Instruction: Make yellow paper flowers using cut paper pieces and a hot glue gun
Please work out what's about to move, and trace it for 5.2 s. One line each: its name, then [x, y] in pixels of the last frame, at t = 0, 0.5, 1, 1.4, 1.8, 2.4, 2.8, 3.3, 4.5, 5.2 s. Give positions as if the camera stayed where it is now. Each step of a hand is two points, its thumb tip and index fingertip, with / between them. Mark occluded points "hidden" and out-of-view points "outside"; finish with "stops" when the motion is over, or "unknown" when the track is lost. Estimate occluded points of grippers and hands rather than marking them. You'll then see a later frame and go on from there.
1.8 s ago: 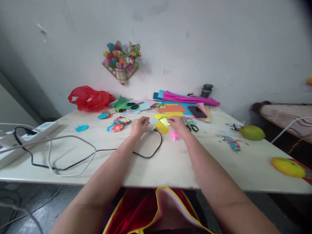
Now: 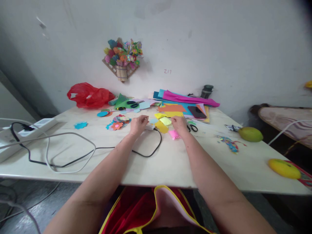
yellow paper flower cutout: [162, 129] [162, 129] [162, 129] [162, 129] [162, 129] [162, 129] [161, 126] [159, 119] [133, 108] [144, 120]
white hot glue gun: [148, 128] [148, 128] [148, 128] [148, 128] [148, 128] [148, 128] [148, 128] [148, 128] [148, 128] [161, 116]
left hand: [147, 119]/[148, 118] [147, 119]/[148, 118] [148, 119]/[148, 118] [148, 119]/[148, 118] [149, 119]/[149, 118] [149, 119]/[149, 119] [149, 119]/[149, 119] [150, 116]/[148, 121] [133, 108]/[131, 110] [144, 120]/[142, 121]
right hand: [172, 119]/[170, 120] [168, 120]/[170, 122] [169, 121]/[170, 123] [172, 125]/[169, 124] [173, 124]/[170, 125] [164, 132]/[163, 127] [166, 129]/[164, 129] [166, 117]/[164, 119] [150, 128]/[144, 122] [157, 120]/[159, 121]

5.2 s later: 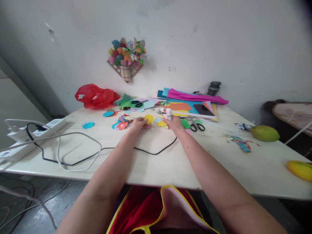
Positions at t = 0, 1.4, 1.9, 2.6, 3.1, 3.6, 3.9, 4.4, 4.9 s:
right hand: [162, 119]/[164, 120] [161, 123]/[164, 125] stops

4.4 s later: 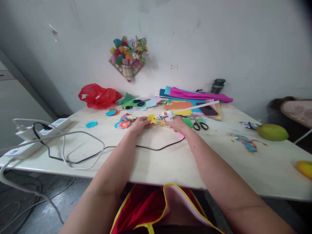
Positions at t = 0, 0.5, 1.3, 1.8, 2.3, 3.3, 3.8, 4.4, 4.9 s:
yellow paper flower cutout: [152, 119] [152, 120] [151, 119] [152, 119] [144, 111] [149, 110] [155, 114] [157, 115] [159, 117]
white hot glue gun: [168, 116] [167, 116] [168, 116] hidden hidden [150, 127] stops
left hand: [152, 120]/[152, 120] [153, 121]/[153, 121] [153, 121]/[152, 120] [151, 120]/[151, 120] [143, 114]/[145, 113] [149, 113]/[149, 111] [153, 116]/[152, 116] [154, 117]/[153, 117] [157, 118]/[156, 118]

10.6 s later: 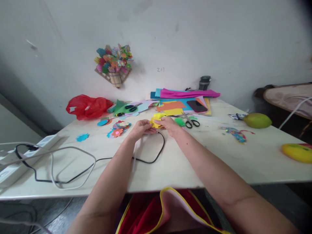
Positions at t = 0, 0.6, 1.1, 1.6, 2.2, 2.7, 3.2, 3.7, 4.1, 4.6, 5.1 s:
left hand: [154, 125]/[152, 126] [151, 120]/[152, 124] [155, 124]/[152, 126] [149, 118]/[151, 124] [144, 116]/[142, 120] [151, 121]/[151, 124] [148, 119]/[149, 121] [151, 120]/[151, 122] [150, 119]/[150, 122] [151, 120]/[150, 122] [152, 121]/[151, 123]

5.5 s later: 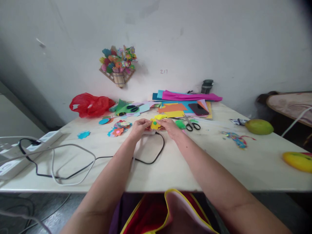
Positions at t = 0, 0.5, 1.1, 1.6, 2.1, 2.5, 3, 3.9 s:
right hand: [156, 120]/[156, 123] [166, 114]/[168, 121] [160, 117]/[161, 120] [155, 121]/[157, 122] stops

